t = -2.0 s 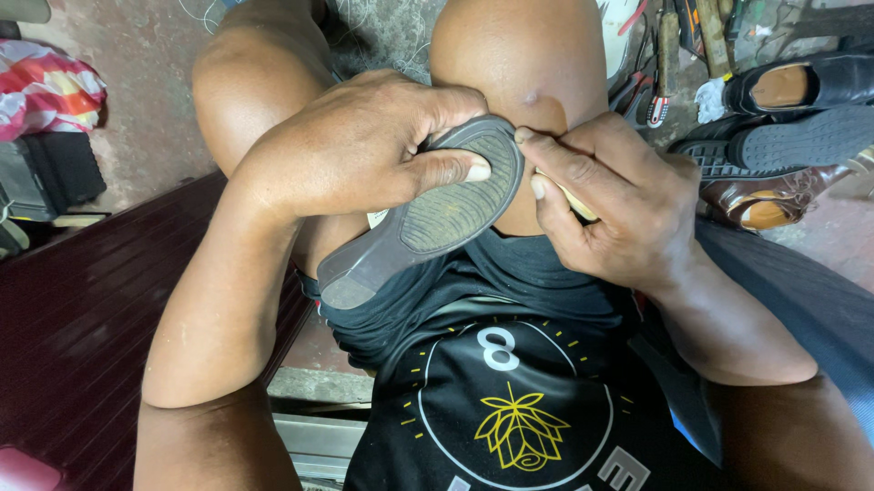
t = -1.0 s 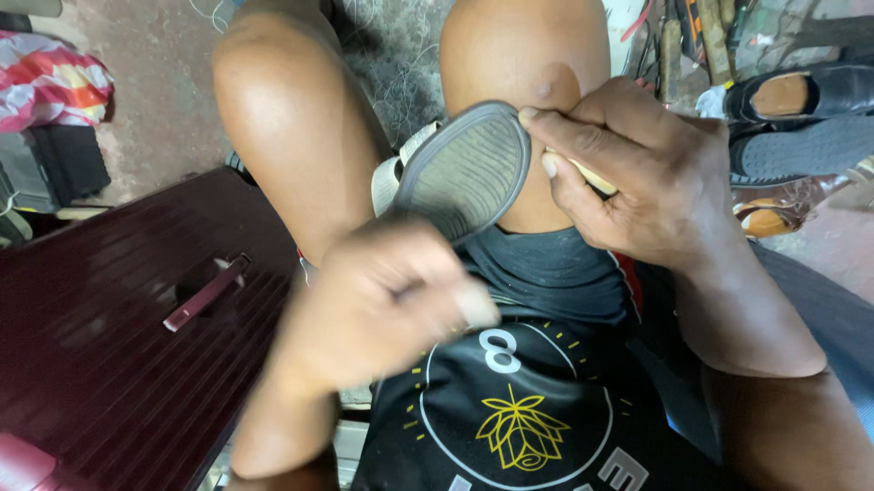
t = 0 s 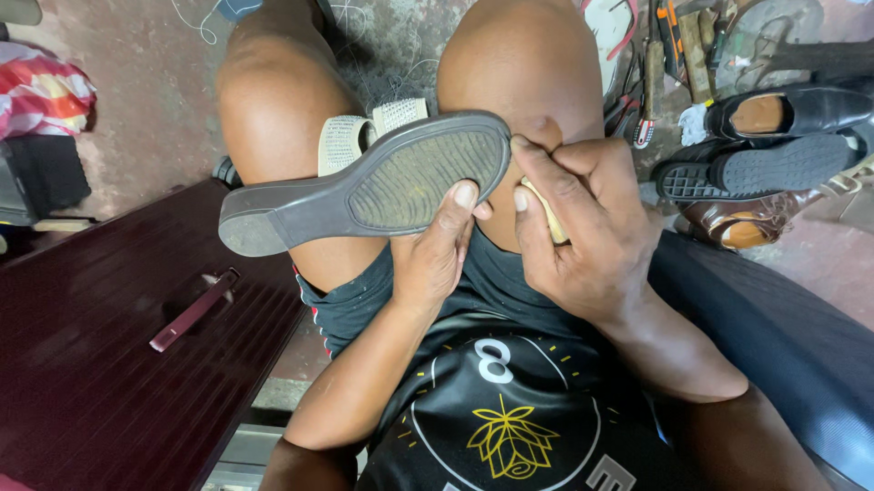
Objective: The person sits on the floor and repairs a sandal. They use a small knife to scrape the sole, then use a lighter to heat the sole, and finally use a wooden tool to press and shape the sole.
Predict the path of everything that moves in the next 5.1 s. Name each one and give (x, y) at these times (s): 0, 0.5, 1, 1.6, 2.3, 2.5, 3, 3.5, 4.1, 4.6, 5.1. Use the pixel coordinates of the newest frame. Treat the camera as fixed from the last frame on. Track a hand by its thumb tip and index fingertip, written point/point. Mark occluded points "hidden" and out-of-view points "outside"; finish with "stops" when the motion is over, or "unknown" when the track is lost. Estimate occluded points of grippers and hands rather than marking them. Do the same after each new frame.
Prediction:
gray wedge sandal with white straps: (366, 187) (378, 173) (375, 170) (381, 159) (385, 160) (386, 161) (383, 157) stops
small wooden-handled knife: (544, 205) (557, 186) (587, 199) (596, 206) (604, 213) (602, 217) (604, 211) (609, 206) (605, 197) (602, 187) (597, 171)
left hand: (466, 188)/(465, 166) (476, 182)/(479, 159) (480, 204)/(482, 182) (488, 208)/(488, 188) (487, 209)/(488, 202) (488, 210)/(489, 206) (487, 204)/(486, 200) (486, 203)/(485, 200) (483, 205)/(484, 197) (483, 205)/(483, 194) (486, 202)/(485, 182)
right hand: (522, 190)/(520, 146) (534, 175)/(538, 131) (565, 188)/(560, 149) (570, 191)/(570, 152) (581, 207)/(584, 167) (580, 205)/(580, 164) (580, 198)/(582, 157) (578, 186)/(577, 147) (575, 181)/(568, 140) (573, 171)/(559, 137) (574, 151)/(555, 125)

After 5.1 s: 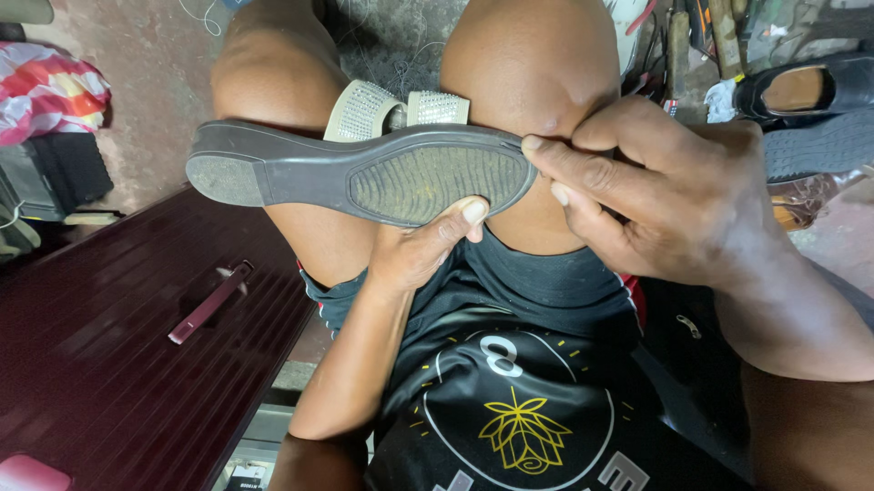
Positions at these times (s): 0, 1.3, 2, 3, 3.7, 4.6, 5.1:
gray wedge sandal with white straps: (363, 162) (360, 143) (353, 147) (351, 144) (360, 148) (352, 143) (351, 144)
small wooden-handled knife: (582, 188) (588, 200) (578, 232) (572, 215) (550, 205) (566, 216) (557, 207)
left hand: (476, 209)/(476, 188) (469, 210)/(465, 170) (467, 213)/(463, 179) (467, 204)/(462, 173) stops
right hand: (559, 164)/(535, 141) (561, 187)/(548, 148) (553, 213)/(544, 179) (547, 197)/(531, 164) (527, 192)/(508, 157) (544, 196)/(526, 167) (537, 189)/(515, 157)

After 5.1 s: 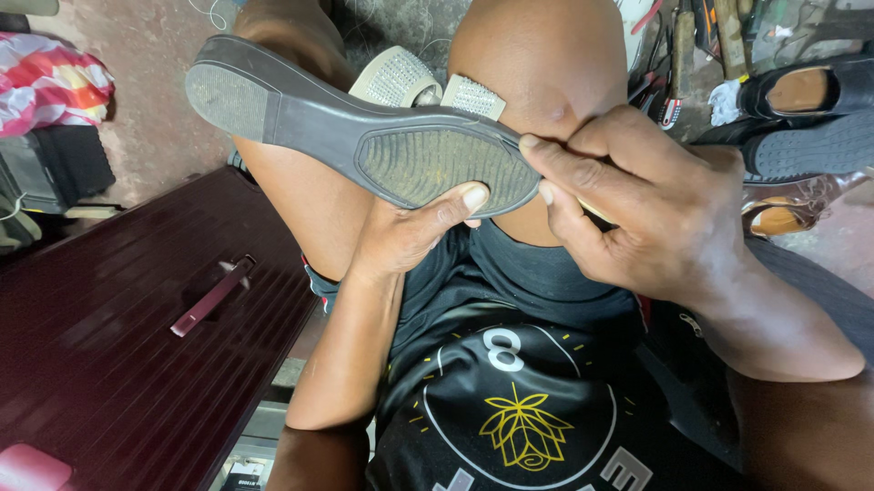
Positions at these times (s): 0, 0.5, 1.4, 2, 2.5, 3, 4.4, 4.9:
gray wedge sandal with white straps: (363, 132) (363, 134) (361, 133) (354, 134) (353, 135) (380, 177) (385, 160) (382, 162)
small wooden-handled knife: (574, 194) (568, 190) (548, 176) (524, 167) (514, 165) (558, 237) (522, 226) (512, 222)
left hand: (475, 195)/(474, 157) (473, 195)/(472, 155) (475, 195)/(471, 154) (470, 197)/(466, 153) (469, 201)/(462, 148) (491, 258)/(492, 210) (466, 224)/(456, 183) (463, 224)/(455, 184)
right hand: (553, 176)/(533, 142) (545, 173)/(521, 139) (533, 159)/(503, 134) (511, 154)/(478, 132) (496, 152)/(470, 134) (546, 229)/(520, 213) (506, 219)/(484, 194) (500, 212)/(471, 188)

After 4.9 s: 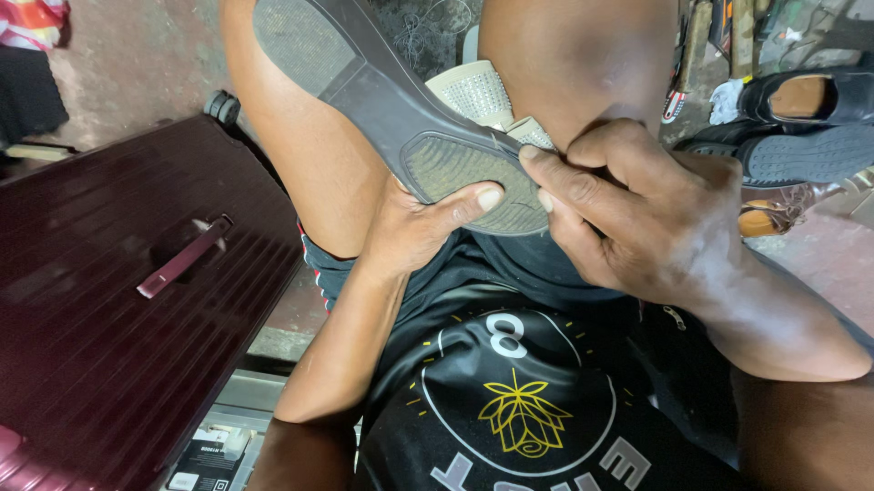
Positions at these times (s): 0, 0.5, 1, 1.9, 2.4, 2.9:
small wooden-handled knife: (565, 195) (558, 189) (555, 183) (544, 182) (537, 182) (536, 179)
right hand: (550, 183)/(525, 153) (554, 181)/(523, 150) (548, 174)/(518, 145) (531, 169)/(505, 138) (525, 168)/(499, 137) (517, 168)/(494, 133)

